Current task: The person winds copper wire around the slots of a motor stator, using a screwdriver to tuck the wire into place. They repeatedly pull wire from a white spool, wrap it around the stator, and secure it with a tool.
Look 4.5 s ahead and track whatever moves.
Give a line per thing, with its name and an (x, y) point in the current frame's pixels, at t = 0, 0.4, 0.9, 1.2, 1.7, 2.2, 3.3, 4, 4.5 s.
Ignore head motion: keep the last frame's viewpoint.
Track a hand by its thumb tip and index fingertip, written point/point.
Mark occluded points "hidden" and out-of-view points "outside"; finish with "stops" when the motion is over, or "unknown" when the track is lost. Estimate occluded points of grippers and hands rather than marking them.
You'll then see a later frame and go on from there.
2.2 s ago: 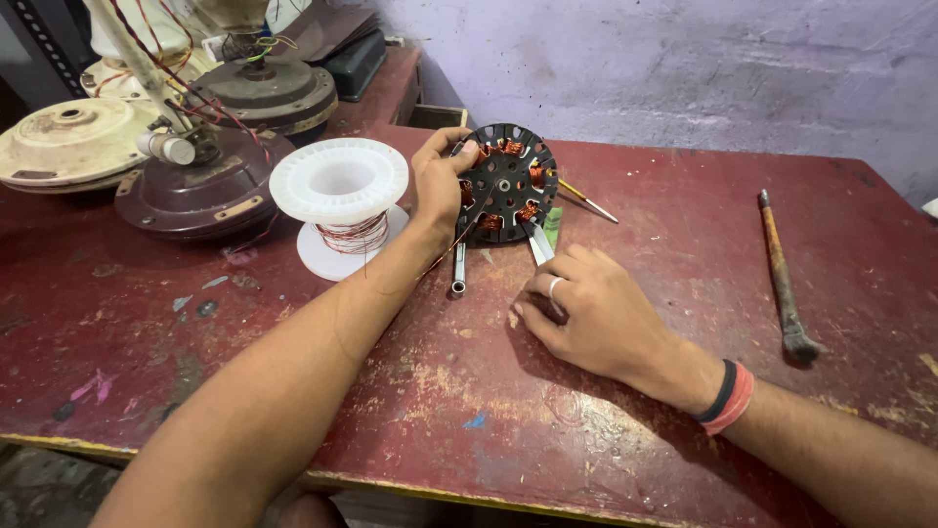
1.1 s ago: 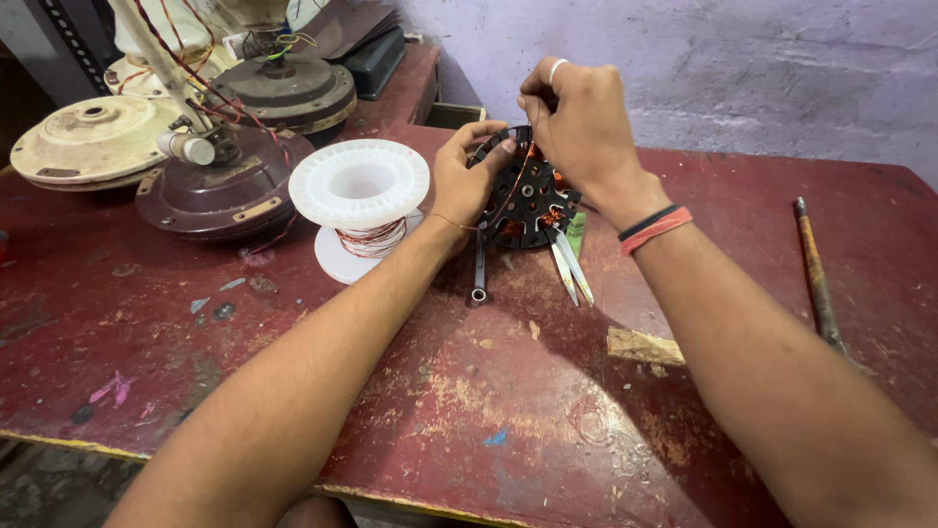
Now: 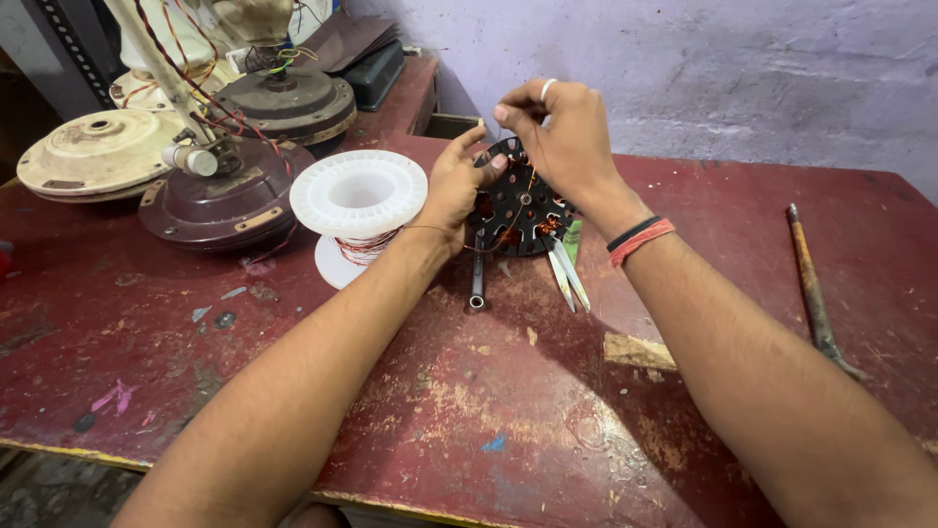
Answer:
white plastic wire spool: (362, 217) (362, 217) (362, 217) (362, 217) (362, 217) (362, 217) (382, 108) (455, 123) (434, 119)
black round motor stator with copper coils: (523, 198) (520, 204) (514, 206) (509, 194) (536, 206) (555, 228) stops
thin copper wire strand: (525, 191) (514, 184) (502, 161) (503, 188) (506, 241) (416, 333) (521, 240) (397, 252) (401, 230)
left hand: (503, 160)/(490, 129) (505, 164)/(491, 136) (503, 165)/(496, 145) (504, 172)/(502, 143) (513, 164)/(508, 136) (482, 304)/(464, 237) (346, 96)/(315, 9) (432, 114)/(391, 33) (410, 99)/(353, 39)
right hand: (500, 107)/(502, 103) (503, 90)/(507, 100) (496, 117)/(503, 129) (478, 211)/(465, 213) (428, 489)/(427, 468) (483, 362)/(490, 355) (440, 358)/(451, 322) (473, 188)/(436, 72) (446, 100)/outside

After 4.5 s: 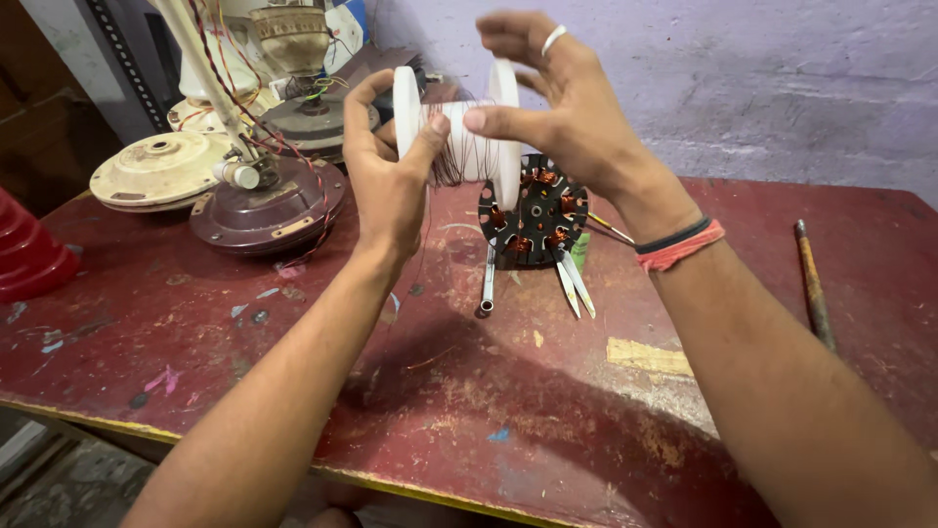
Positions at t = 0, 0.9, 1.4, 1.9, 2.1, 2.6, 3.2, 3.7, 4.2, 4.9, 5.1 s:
white plastic wire spool: (457, 138) (428, 89) (448, 99) (558, 164) (506, 123) (420, 119) (395, 246) (428, 225) stops
black round motor stator with copper coils: (535, 211) (535, 211) (535, 211) (535, 211) (535, 211) (535, 211) (535, 211) (575, 206) (562, 197) stops
thin copper wire strand: (427, 235) (427, 157) (483, 136) (547, 111) (541, 120) (527, 140) (514, 160) (519, 169) (526, 146) (532, 227) (531, 222)
left hand: (438, 121)/(392, 73) (398, 99)/(338, 72) (424, 110)/(377, 64) (508, 155)/(473, 79) (440, 112)/(394, 40) (433, 144)/(441, 68) (444, 224)/(443, 189) (482, 205)/(444, 201) (503, 138)/(503, 142) (503, 207)/(531, 230) (535, 210)/(528, 210)
right hand: (468, 121)/(488, 12) (437, 196)/(415, 180) (483, 173)/(488, 170) (569, 83)/(565, 89) (572, 107)/(560, 116) (512, 193)/(501, 182) (542, 136)/(552, 136) (553, 139)/(552, 133) (560, 150)/(555, 130) (573, 156)/(558, 146) (573, 158)/(559, 147)

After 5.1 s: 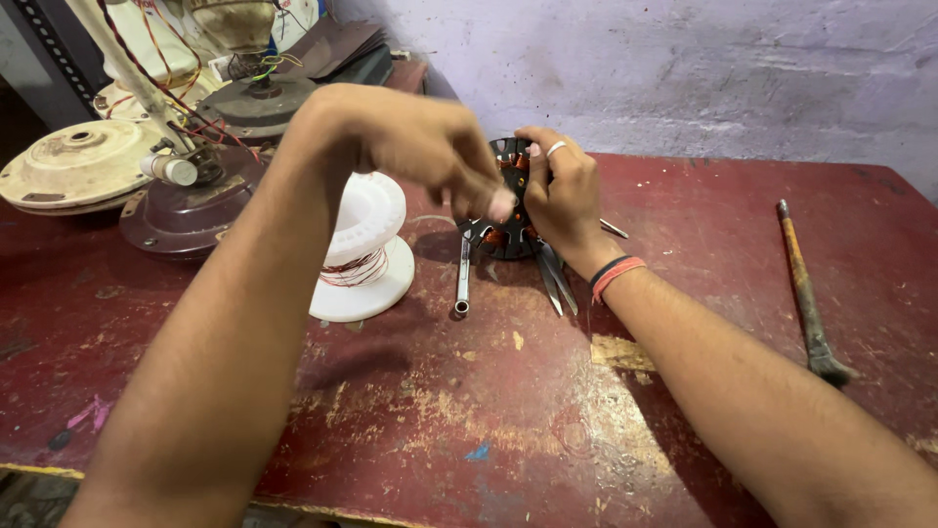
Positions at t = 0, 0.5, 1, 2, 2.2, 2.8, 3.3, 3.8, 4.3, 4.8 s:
black round motor stator with copper coils: (511, 201) (505, 203) (501, 202) (487, 204) (493, 201) (503, 202) (506, 201) (505, 211) (506, 202) (506, 202)
thin copper wire strand: (491, 220) (483, 156) (493, 172) (485, 190) (492, 187) (496, 172) (486, 194) (486, 189) (489, 188) (487, 199)
left hand: (493, 207)/(488, 205) (499, 163)/(494, 138) (497, 164)/(489, 138) (489, 160)/(487, 138) (491, 160)/(497, 139) (487, 162)/(498, 142) (487, 160)/(493, 138) (490, 153)/(483, 130) (507, 179)/(478, 183) (482, 200)/(473, 199)
right hand: (538, 145)/(522, 133) (540, 156)/(531, 133) (503, 176)/(505, 164) (517, 180)/(501, 165) (521, 173)/(507, 154) (517, 179)/(509, 172) (432, 304)/(402, 301) (527, 177)/(533, 151) (531, 171)/(547, 145) (527, 172)/(545, 145)

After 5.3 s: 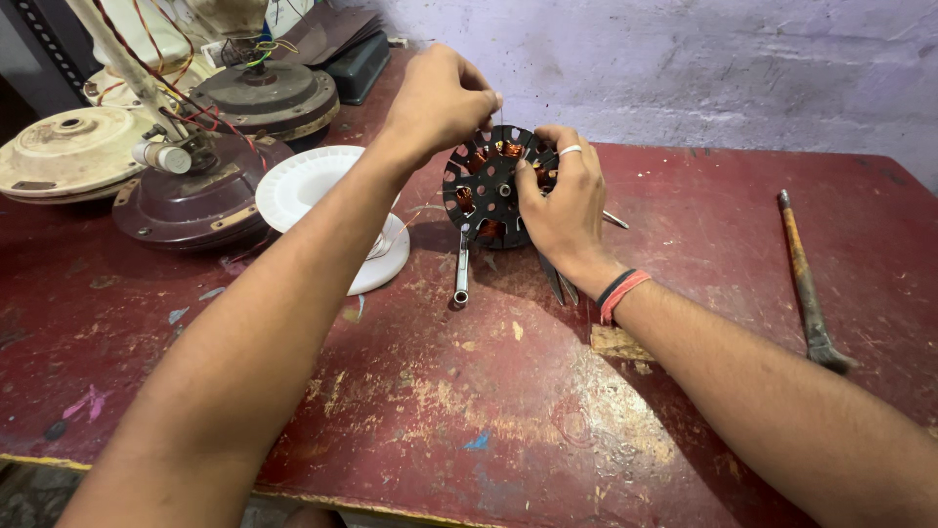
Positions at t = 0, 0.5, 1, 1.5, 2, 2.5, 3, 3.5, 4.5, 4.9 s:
thin copper wire strand: (501, 117) (478, 136) (376, 177) (378, 165) (354, 157) (360, 145) (485, 199) (485, 198) (499, 171) (501, 167)
left hand: (495, 98)/(490, 108) (462, 100)/(464, 96) (418, 92)/(408, 81) (440, 114)/(445, 108) (431, 95)/(429, 86) (489, 148)/(454, 171) (492, 149)/(499, 140) (493, 151)/(502, 132) (498, 149)/(516, 128) (500, 136)/(518, 127)
right hand: (527, 163)/(543, 135) (523, 163)/(538, 136) (523, 163)/(540, 135) (525, 160)/(541, 135) (528, 164)/(546, 136) (530, 168)/(530, 130) (506, 165)/(504, 151) (511, 169)/(509, 157) (532, 165)/(521, 151) (520, 163)/(516, 154)

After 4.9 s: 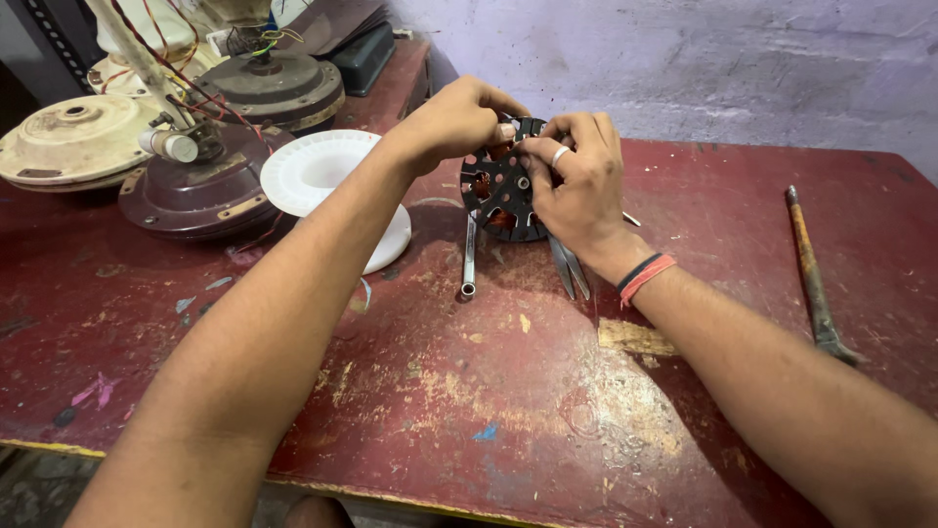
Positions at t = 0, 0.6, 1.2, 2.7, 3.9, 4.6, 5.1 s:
thin copper wire strand: (510, 161) (495, 179) (490, 184) (382, 165) (452, 197) (472, 212) (484, 210)
left hand: (510, 130)/(528, 121) (505, 131)/(523, 119) (517, 175)/(479, 186) (460, 111)/(472, 126) (490, 206)/(518, 207) (509, 133)/(519, 125) (522, 131)/(526, 132)
right hand: (530, 157)/(527, 147) (426, 304)/(396, 295) (565, 141)/(585, 118) (551, 151)/(561, 129) (552, 156)/(557, 128) (529, 157)/(528, 138) (536, 148)/(536, 141)

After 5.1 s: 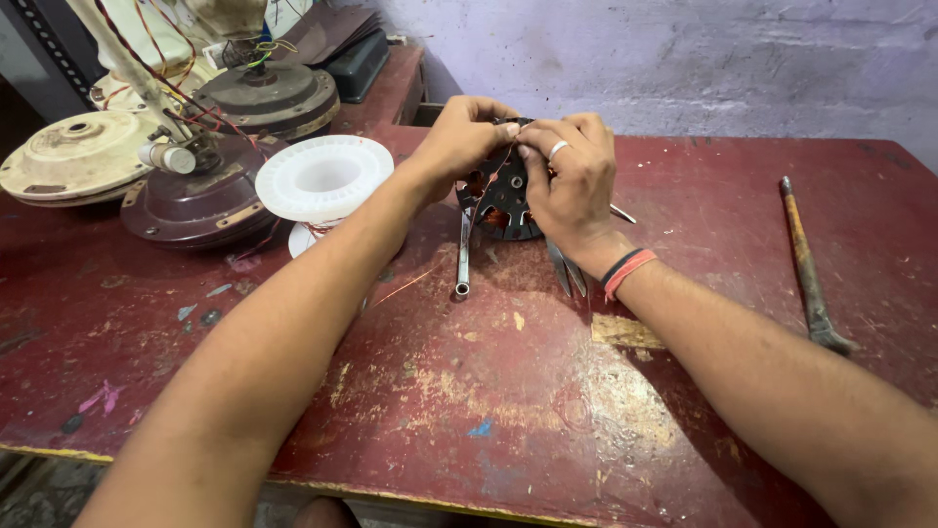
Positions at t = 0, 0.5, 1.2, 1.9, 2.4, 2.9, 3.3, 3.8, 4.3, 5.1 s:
white plastic wire spool: (333, 207) (333, 207) (333, 207) (333, 207) (333, 207) (333, 207) (333, 207) (333, 207) (331, 213) (388, 47)
thin copper wire strand: (476, 208) (482, 198) (468, 222) (445, 226) (416, 271) (449, 241) (439, 240) (466, 213) (430, 221) (492, 198)
left hand: (513, 129)/(517, 130) (509, 127)/(513, 129) (507, 126)/(517, 128) (510, 122)/(513, 124) (511, 127)/(514, 128) (509, 129)/(515, 131) (509, 128)/(513, 133) (512, 131)/(506, 118) (400, 207)/(361, 164) outside
right hand: (525, 144)/(524, 138) (416, 341)/(392, 320) (520, 157)/(512, 148) (475, 192)/(473, 183) (464, 237)/(438, 235) (520, 159)/(513, 151) (479, 190)/(477, 183) (353, 474)/(319, 450) (346, 389)/(293, 361) (351, 447)/(398, 414)

